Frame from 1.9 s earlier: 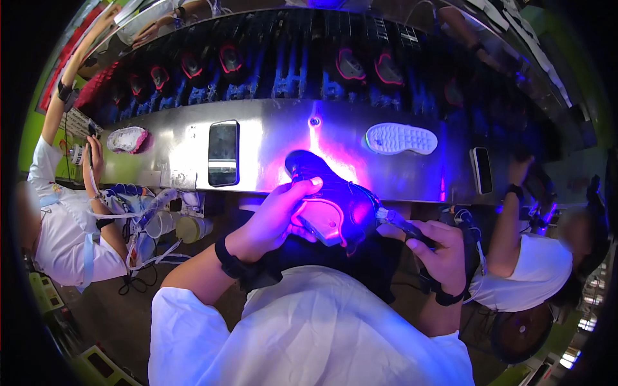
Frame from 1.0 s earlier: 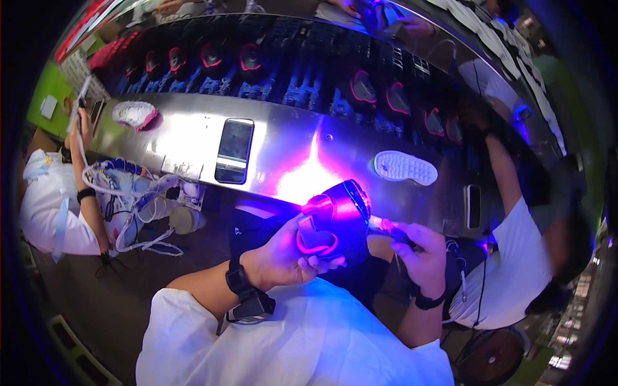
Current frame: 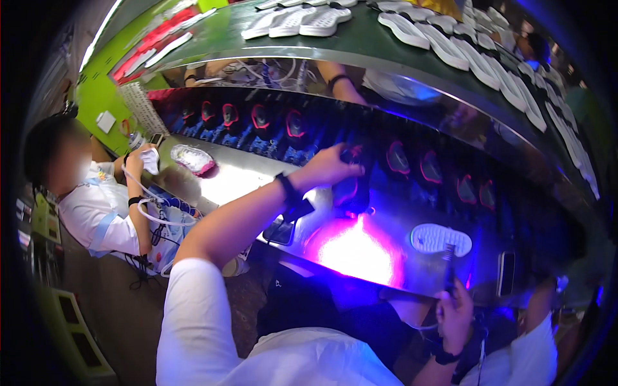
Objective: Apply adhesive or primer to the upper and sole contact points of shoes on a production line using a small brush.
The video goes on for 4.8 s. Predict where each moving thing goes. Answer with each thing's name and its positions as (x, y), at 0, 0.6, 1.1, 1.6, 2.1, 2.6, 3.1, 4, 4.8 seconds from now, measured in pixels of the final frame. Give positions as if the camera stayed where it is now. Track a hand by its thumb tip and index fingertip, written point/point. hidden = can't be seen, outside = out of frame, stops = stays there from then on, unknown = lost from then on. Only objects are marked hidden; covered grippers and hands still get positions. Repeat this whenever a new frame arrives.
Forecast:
small black adhesive brush: (449, 270) (447, 276) (444, 263) (458, 270) (459, 274) (420, 281) (386, 267) (385, 305) (407, 321)
black shoe upper with red trim: (351, 181) (321, 123) stops
black shoe upper with red trim: (398, 158) (398, 162) (372, 137) (345, 131) stops
black shoe upper with red trim: (431, 168) (431, 168) (431, 168) (412, 164) (350, 245) (351, 267) (341, 276) (347, 274) (381, 271)
left hand: (358, 173)/(348, 148) (406, 172)/(402, 136) (388, 157)/(392, 116) (413, 186)/(419, 148) (374, 280)/(392, 242) (360, 303)/(368, 262) (331, 305)/(344, 288) (339, 302)/(355, 284) (393, 297)/(404, 262)
right hand: (441, 295)/(451, 277) (441, 293)/(450, 279) (440, 277)/(448, 263) (452, 283)/(458, 273) (451, 285)/(458, 273) (420, 291)/(424, 281) (386, 277)/(389, 268) (384, 316)/(385, 305) (402, 332)/(400, 321)

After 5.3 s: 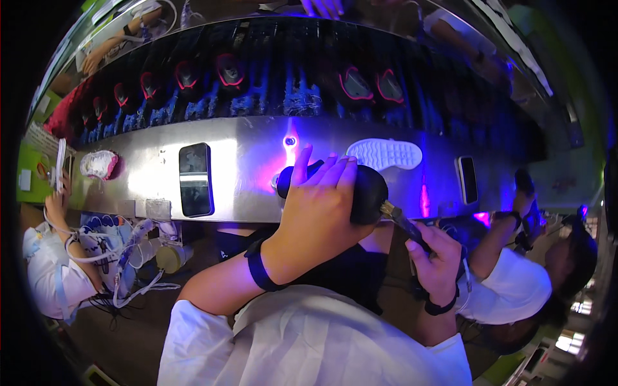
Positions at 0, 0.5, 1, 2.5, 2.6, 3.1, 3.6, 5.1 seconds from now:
small black adhesive brush: (405, 224) (381, 208) (398, 226) (407, 279) (411, 276) (427, 250) (390, 249) (419, 207)
black shoe upper with red trim: (336, 188) (316, 180) (335, 234) (332, 235) (334, 236) (343, 245) (319, 240) (248, 83)
left hand: (369, 218)/(355, 157) (305, 222)/(304, 144) (340, 294)/(349, 209) (351, 247)/(339, 203) (350, 240)/(338, 205) (332, 238)/(347, 242) (284, 241)/(326, 266) (253, 61)/(242, 59)
right hand: (406, 244)/(411, 223) (381, 223)/(381, 208) (400, 247)/(400, 222) (405, 294)/(404, 276) (408, 292)/(409, 273) (435, 267)/(438, 245) (393, 262)/(394, 239) (420, 236)/(424, 212)

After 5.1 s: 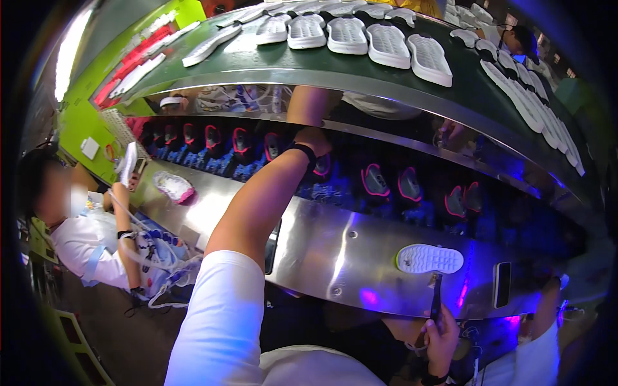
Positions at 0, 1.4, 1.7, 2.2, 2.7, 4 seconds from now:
small black adhesive brush: (436, 297) (466, 301) (460, 302) (429, 314) (367, 286) (370, 332)
black shoe upper with red trim: (321, 160) (293, 138) stops
black shoe upper with red trim: (409, 183) (416, 191) (380, 274) (354, 281) (319, 301) (324, 304)
left hand: (328, 146)/(319, 141) (412, 217)/(428, 177) (351, 304)/(382, 280) (349, 297)/(364, 265) (320, 336)/(319, 313) (319, 333)/(333, 313)
right hand: (430, 321)/(440, 302) (459, 317)/(469, 302) (453, 315)/(462, 301) (420, 329)/(427, 317) (367, 297)/(369, 287) (366, 343)/(369, 331)

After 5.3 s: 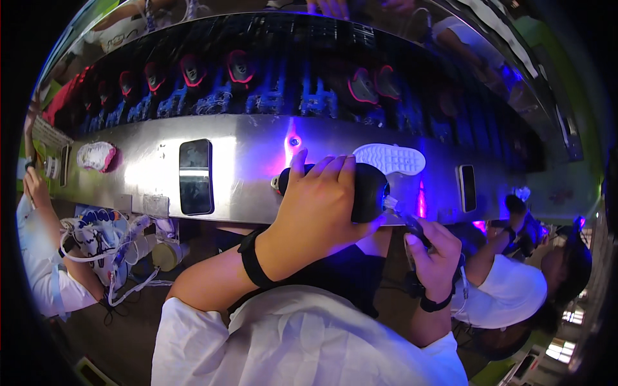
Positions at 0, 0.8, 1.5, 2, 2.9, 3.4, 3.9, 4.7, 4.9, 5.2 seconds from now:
small black adhesive brush: (408, 222) (395, 226) (393, 260) (396, 246) (399, 276) (413, 274) (396, 255) (401, 259) (407, 225) (434, 244)
black shoe upper with red trim: (340, 190) (336, 245) (354, 249) (348, 254) (336, 249) (330, 274) (320, 256) (346, 257) (367, 238) (371, 217)
left hand: (366, 220)/(351, 153) (338, 295)/(347, 214) (365, 257)/(363, 226) (357, 254)/(358, 225) (340, 232)/(331, 208) (310, 246)/(330, 243) (293, 244)/(329, 263) (318, 241)/(363, 262) (361, 238)/(366, 208) (339, 231)/(377, 194)
right hand: (404, 240)/(411, 220) (396, 247)/(397, 224) (393, 270)/(393, 256) (394, 259)/(393, 241) (397, 293)/(400, 277) (418, 287)/(423, 267) (402, 269)/(403, 249) (394, 271)/(400, 254) (408, 240)/(412, 227) (428, 258)/(430, 238)

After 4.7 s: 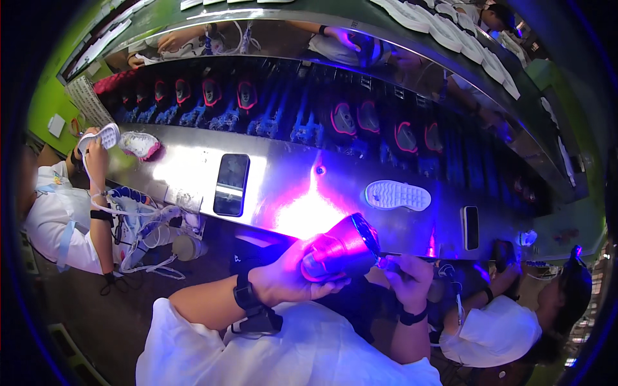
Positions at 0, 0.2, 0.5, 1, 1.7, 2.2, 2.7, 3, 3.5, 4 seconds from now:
small black adhesive brush: (389, 264) (398, 237) (419, 253) (413, 260) (421, 246) (419, 235) (423, 241) (422, 237) (432, 238) (440, 251)
black shoe upper with red trim: (340, 250) (357, 229) (360, 210) (349, 228) (304, 129) (268, 103) hidden hidden hidden hidden
black shoe upper with red trim: (343, 119) (343, 119) (343, 119) (343, 119) (343, 119) (343, 119) (318, 110) (306, 101) (289, 96) (273, 93)
black shoe upper with red trim: (368, 117) (368, 117) (368, 117) (368, 117) (368, 117) (368, 117) (368, 117) (368, 117) (356, 124) (329, 211)
left hand: (319, 234)/(354, 257) (350, 224)/(359, 208) (336, 221)/(363, 188) (336, 254)/(362, 263) (307, 141)/(300, 104) (278, 87)/(268, 77) (330, 128)/(324, 97) (320, 122)/(327, 84) (363, 148)/(365, 104) (340, 239)/(359, 208)
right hand: (382, 274)/(389, 260) (398, 250)/(402, 240) (413, 265)/(416, 248) (414, 279)/(424, 254) (413, 265)/(420, 245) (414, 254)/(422, 237) (417, 258)/(425, 241) (417, 254)/(423, 237) (428, 250)/(429, 242) (430, 263)/(435, 248)

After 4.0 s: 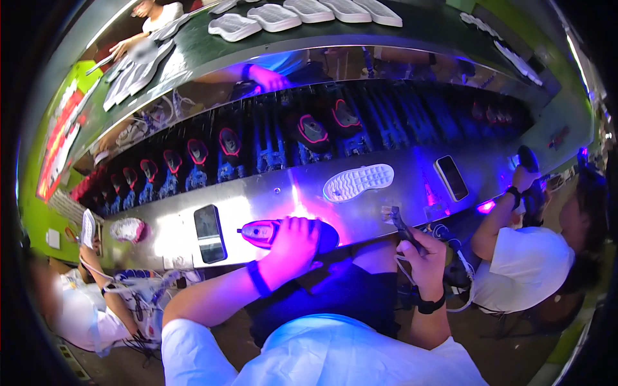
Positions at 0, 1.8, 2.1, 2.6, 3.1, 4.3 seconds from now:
small black adhesive brush: (405, 231) (329, 282) (344, 284) (365, 280) (349, 235) (344, 245)
black shoe upper with red trim: (290, 235) (270, 274) (281, 272) (302, 253) (285, 225) (298, 264)
left hand: (311, 255)/(314, 222) (283, 299)/(279, 277) (300, 296)/(293, 266) (329, 265)/(310, 230) (311, 243)/(290, 197) (306, 279)/(307, 247)
right hand: (398, 246)/(400, 230) (331, 291)/(330, 279) (345, 296)/(341, 283) (360, 293)/(360, 280) (349, 248)/(349, 231) (348, 260)/(345, 246)

